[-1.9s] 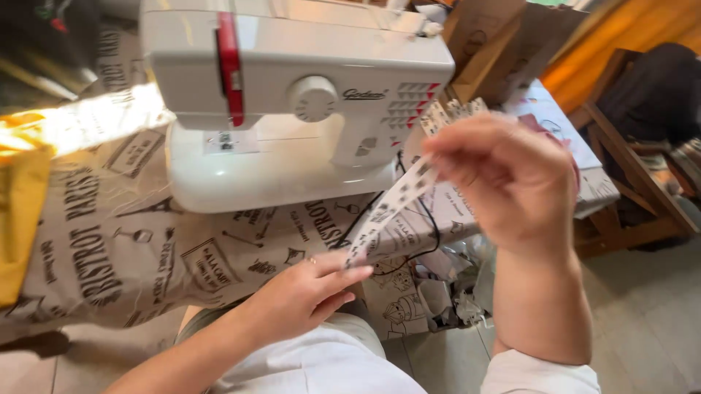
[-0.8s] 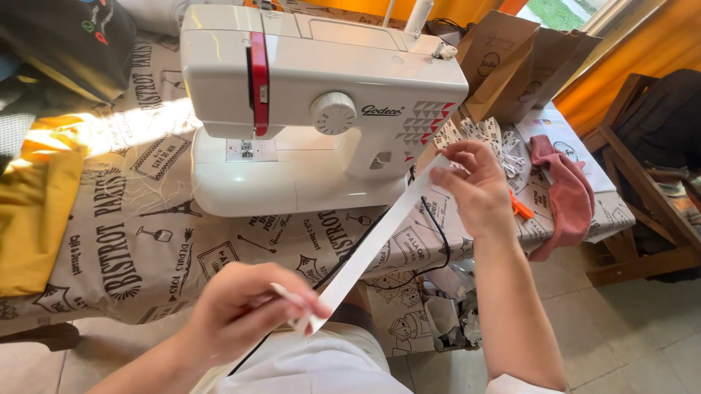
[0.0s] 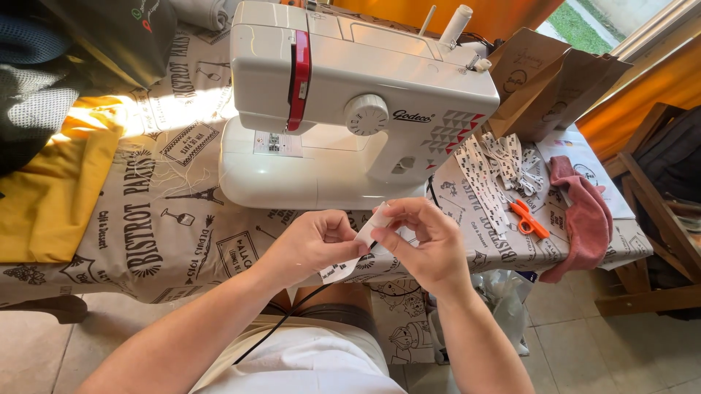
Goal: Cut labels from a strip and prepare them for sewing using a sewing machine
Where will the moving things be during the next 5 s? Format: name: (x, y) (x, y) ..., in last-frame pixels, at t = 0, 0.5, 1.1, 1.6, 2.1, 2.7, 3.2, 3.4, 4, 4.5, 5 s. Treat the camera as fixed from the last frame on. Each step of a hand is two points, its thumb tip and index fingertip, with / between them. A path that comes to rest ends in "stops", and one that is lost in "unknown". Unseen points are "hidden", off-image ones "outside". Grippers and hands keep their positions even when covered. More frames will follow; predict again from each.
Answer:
white printed label strip: (364, 236) (355, 243) (350, 246) (350, 247) (361, 234) (363, 230) (366, 223) (365, 222) (362, 219) (363, 218) (369, 221)
left hand: (365, 250)/(352, 251) (368, 227)/(370, 230) (367, 225)/(369, 229) (368, 226)/(374, 228) (368, 229)/(372, 226) (361, 223)/(376, 224) (362, 227)/(371, 224) (360, 224)/(370, 222) (362, 221)/(373, 218) (360, 225)/(374, 218) (363, 230)/(370, 228)
right hand: (375, 231)/(384, 217) (377, 223)/(388, 214) (367, 231)/(367, 229) (368, 237)/(368, 232) (380, 228)/(400, 218) (387, 218)/(415, 215) (383, 219)/(397, 214) (379, 219)/(389, 216) (374, 224)/(372, 217) (369, 223)/(374, 217) (386, 231)/(406, 210)

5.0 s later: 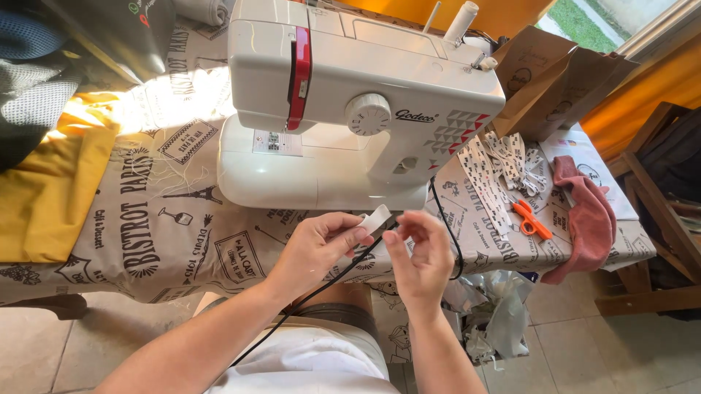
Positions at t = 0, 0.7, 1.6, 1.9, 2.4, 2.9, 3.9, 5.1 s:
white printed label strip: (372, 221) (392, 250) (388, 248) (383, 248) (379, 246) (370, 241) stops
left hand: (366, 230)/(373, 227) (378, 263)/(384, 265) (378, 257)/(377, 263) (358, 254)/(361, 264) (361, 231)/(374, 235) (360, 236)/(377, 217) (368, 230)/(370, 220) (386, 231)/(391, 222)
right hand: (389, 232)/(410, 210) (408, 245)/(402, 230) (398, 250)/(395, 228) (417, 238)/(416, 231) (408, 237)/(409, 226) (401, 222)/(401, 212) (407, 220)/(408, 212) (399, 210)/(404, 203)

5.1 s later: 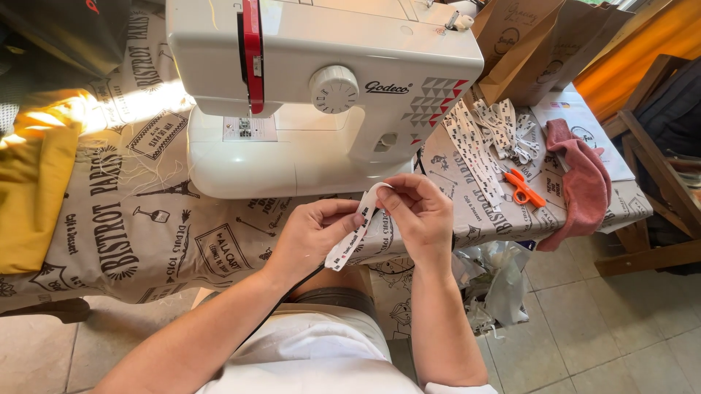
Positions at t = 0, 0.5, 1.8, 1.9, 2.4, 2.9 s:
white printed label strip: (354, 230) (356, 227) (368, 226) (367, 226) (364, 231) (373, 229)
left hand: (368, 215)/(373, 204) (365, 220)/(369, 211) (363, 233)/(375, 218) (363, 234)/(376, 218) (367, 231)/(373, 223) (364, 234)/(372, 229)
right hand: (381, 191)/(386, 183) (386, 196)/(392, 188) (375, 219)/(389, 200) (375, 219)/(389, 201) (376, 220)/(388, 202) (389, 227)/(400, 211)

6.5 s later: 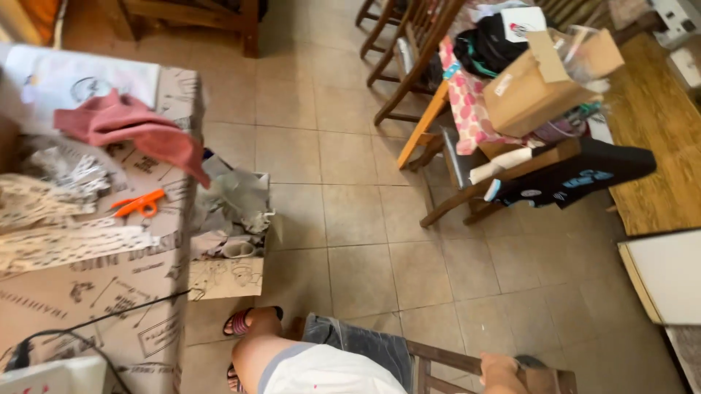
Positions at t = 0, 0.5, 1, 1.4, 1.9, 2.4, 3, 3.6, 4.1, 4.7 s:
white printed label strip: hidden hidden (462, 175) (518, 134) (576, 124) (601, 115) (635, 88) (661, 90) (645, 99) (642, 99)
turquoise-handled scissors: hidden hidden hidden hidden (598, 103) (615, 101) (636, 99) (642, 129) (635, 126) (636, 124)
right hand: (482, 378)/(483, 360) (475, 349)/(489, 358) (494, 225)/(494, 219) (614, 119)/(614, 117) (609, 94)/(605, 93) (584, 103)/(583, 101) (657, 99)/(654, 100) (659, 132)/(634, 133) (657, 125)/(639, 137) (656, 125)/(645, 135)

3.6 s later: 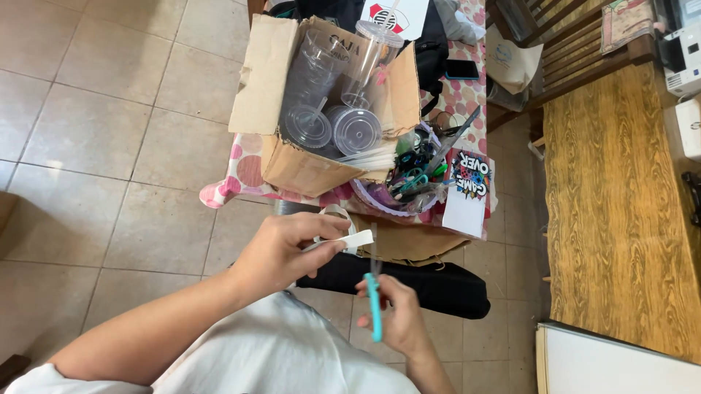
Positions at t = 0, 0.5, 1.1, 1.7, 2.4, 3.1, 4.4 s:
white printed label strip: (350, 241) (328, 247) (324, 244) (326, 246) (325, 250) (323, 256) (318, 258)
turquoise-handled scissors: (373, 287) (344, 283) (341, 281) (341, 281) (339, 282) (339, 283) (333, 280)
left hand: (338, 247)/(342, 245) (326, 248)/(319, 259) (323, 245)/(309, 255) (322, 248)/(310, 257) (320, 252)/(310, 259) (321, 257)/(311, 264) (316, 259)/(305, 263)
right hand: (357, 323)/(358, 289) (336, 316)/(338, 311) (333, 314)/(345, 314) (330, 312)/(343, 313) (330, 312)/(342, 313) (326, 311)/(340, 314) (320, 307)/(337, 314)

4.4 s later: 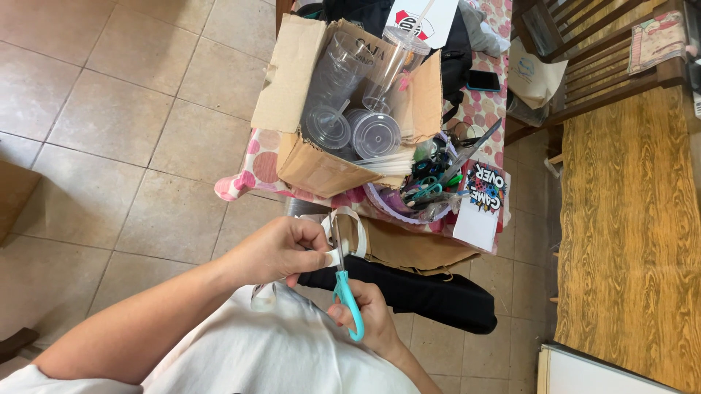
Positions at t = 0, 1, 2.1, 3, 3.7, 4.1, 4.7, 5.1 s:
white printed label strip: (330, 258) (300, 232) (332, 224) (330, 227) (320, 234) (296, 246) (315, 235) (316, 235)
turquoise-handled scissors: (343, 281) (449, 219) (425, 202) stops
left hand: (328, 259)/(316, 262) (293, 238)/(296, 240) (334, 228)/(339, 222) (322, 232)/(328, 229) (310, 240)/(320, 239) (306, 216)/(322, 238) (311, 237)/(324, 236) (312, 237)/(323, 240)
right hand: (327, 307)/(344, 316) (453, 235)/(464, 236) (341, 217)/(350, 199) (350, 215)/(356, 204) (327, 234)/(344, 209) (327, 234)/(350, 215) stops

